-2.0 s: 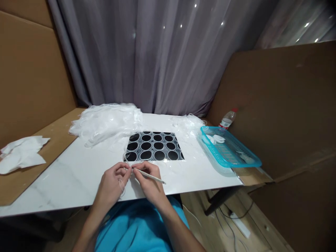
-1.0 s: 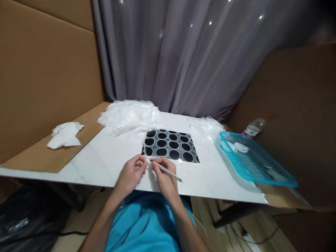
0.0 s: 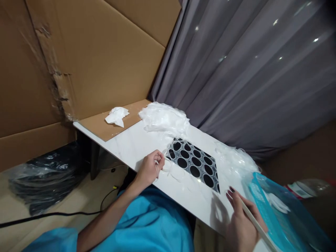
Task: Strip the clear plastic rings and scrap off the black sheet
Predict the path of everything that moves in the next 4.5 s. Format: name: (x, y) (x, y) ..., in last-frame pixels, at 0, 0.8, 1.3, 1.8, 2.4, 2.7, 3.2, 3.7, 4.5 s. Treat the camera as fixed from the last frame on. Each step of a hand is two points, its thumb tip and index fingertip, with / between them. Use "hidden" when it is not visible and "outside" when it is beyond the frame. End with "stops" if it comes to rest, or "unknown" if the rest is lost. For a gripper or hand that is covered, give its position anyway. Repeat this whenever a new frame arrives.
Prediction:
white pen-shaped craft knife: (254, 223) (213, 210) (205, 221) (198, 217) (240, 211) (238, 202) (201, 166) (192, 158) (185, 167)
bunch of thin clear plastic rings: (158, 168) (162, 192) (163, 187) (159, 184) (161, 192) (176, 209) (179, 204) (172, 199) (172, 199)
left hand: (168, 158)/(164, 160) (182, 180)/(183, 173) (178, 170)/(176, 169) (173, 164)/(171, 164) (171, 167)/(181, 183) (195, 191)/(196, 203) (190, 186)/(189, 175) (183, 178)/(183, 168) (183, 178)/(183, 169)
right hand: (235, 192)/(236, 192) (192, 187)/(189, 188) (178, 206)/(177, 207) (175, 212)/(177, 212) (220, 189)/(217, 188) (217, 185)/(215, 185) (187, 164)/(186, 164) (179, 157)/(180, 160) (177, 164)/(175, 164)

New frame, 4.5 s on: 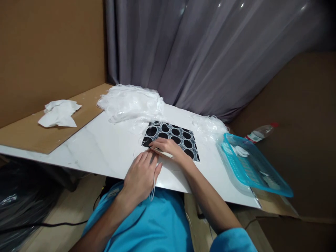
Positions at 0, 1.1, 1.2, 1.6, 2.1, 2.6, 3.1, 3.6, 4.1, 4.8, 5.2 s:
white pen-shaped craft knife: (162, 152) (185, 147) (183, 157) (179, 144) (175, 146) (172, 150) (173, 150) (171, 152) (165, 158) (172, 151) (199, 129)
bunch of thin clear plastic rings: (153, 189) (147, 176) (148, 176) (148, 181) (155, 184) stops
left hand: (161, 164)/(160, 154) (153, 156)/(150, 145) (153, 156)/(152, 147) (155, 160)/(160, 154) (160, 166)/(166, 158) (161, 166)/(164, 159) (161, 166)/(164, 157) (161, 166)/(164, 158) (158, 165)/(164, 161) (160, 165)/(164, 157) (160, 165)/(163, 157)
right hand: (152, 151)/(151, 152) (164, 149)/(168, 153) (162, 165)/(164, 166) (164, 149)/(166, 151) (162, 149)/(162, 150) (162, 150)/(161, 152) (161, 150)/(161, 152) (161, 151)/(160, 153) (163, 154)/(160, 154) (168, 147)/(165, 146) (194, 126)/(192, 128)

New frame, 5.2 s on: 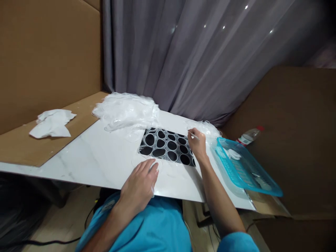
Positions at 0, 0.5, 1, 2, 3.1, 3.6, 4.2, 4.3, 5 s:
white pen-shaped craft knife: (194, 135) (184, 167) (189, 156) (183, 163) (208, 163) (199, 193) (201, 194) (205, 200) (203, 168)
bunch of thin clear plastic rings: (153, 190) (149, 188) (155, 194) (166, 196) (161, 195) (160, 192) (159, 193) (159, 194) (178, 207)
left hand: (157, 172)/(160, 164) (155, 169)/(156, 151) (161, 173)/(168, 166) (169, 178)/(176, 170) (169, 173)/(174, 163) (164, 170)/(167, 161) (165, 172)/(168, 173) (165, 172)/(168, 171) (190, 189)/(192, 178)
right hand: (189, 133)/(187, 134) (163, 169)/(164, 171) (175, 157)/(176, 161) (173, 161)/(173, 163) (191, 155)/(190, 157) (176, 184)/(174, 186) (175, 196)/(176, 196) (180, 208)/(181, 207) (189, 164)/(186, 165)

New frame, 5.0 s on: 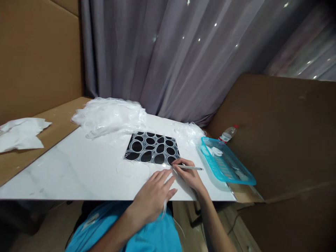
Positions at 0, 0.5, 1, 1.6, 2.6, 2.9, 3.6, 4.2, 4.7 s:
white pen-shaped craft knife: (188, 167) (188, 167) (180, 176) (184, 166) (185, 147) (184, 146) (181, 147) (188, 143) (185, 144)
bunch of thin clear plastic rings: (165, 208) (168, 206) (169, 206) (169, 207) (169, 207) (168, 206) (169, 205) (172, 202) (172, 201)
left hand: (176, 189)/(177, 178) (175, 188)/(174, 173) (174, 185)/(174, 173) (174, 182)/(174, 174) (174, 183)/(175, 174) (174, 182)/(175, 172) (173, 181)/(175, 170) (174, 177)/(178, 166) (174, 177)/(178, 168)
right hand: (175, 164)/(173, 166) (175, 164)/(173, 165) (172, 171)/(169, 168) (176, 161)/(173, 162) (173, 146)/(173, 148) (173, 151)/(173, 153) (174, 156)/(174, 158) (184, 145)/(184, 145) (186, 140)/(186, 143)

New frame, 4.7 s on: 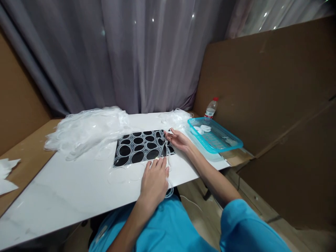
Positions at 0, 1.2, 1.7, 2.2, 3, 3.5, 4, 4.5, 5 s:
white pen-shaped craft knife: (170, 133) (170, 130) (141, 134) (150, 135) (165, 138) (170, 152) (175, 145) (172, 138) (191, 139)
bunch of thin clear plastic rings: (170, 190) (174, 179) (175, 179) (174, 183) (155, 170) (153, 170) (149, 176) (151, 197) (154, 198)
left hand: (167, 168)/(169, 158) (171, 160)/(171, 153) (171, 161)/(171, 153) (169, 166)/(169, 156) (152, 161)/(167, 150) (157, 157)/(164, 149) (158, 151)/(164, 147) (167, 173)/(171, 180) (170, 178)/(161, 186)
right hand: (170, 128)/(172, 131) (165, 137)/(162, 142) (139, 146)/(142, 151) unknown

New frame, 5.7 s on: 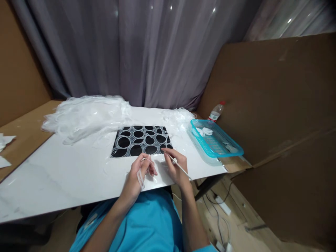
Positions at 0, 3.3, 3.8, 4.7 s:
white pen-shaped craft knife: (178, 166) (173, 169) (183, 163) (212, 114)
bunch of thin clear plastic rings: (141, 178) hidden hidden (161, 138)
right hand: (165, 153)/(160, 150) (160, 158)/(156, 161) (172, 151)/(166, 146) (193, 108)/(182, 117)

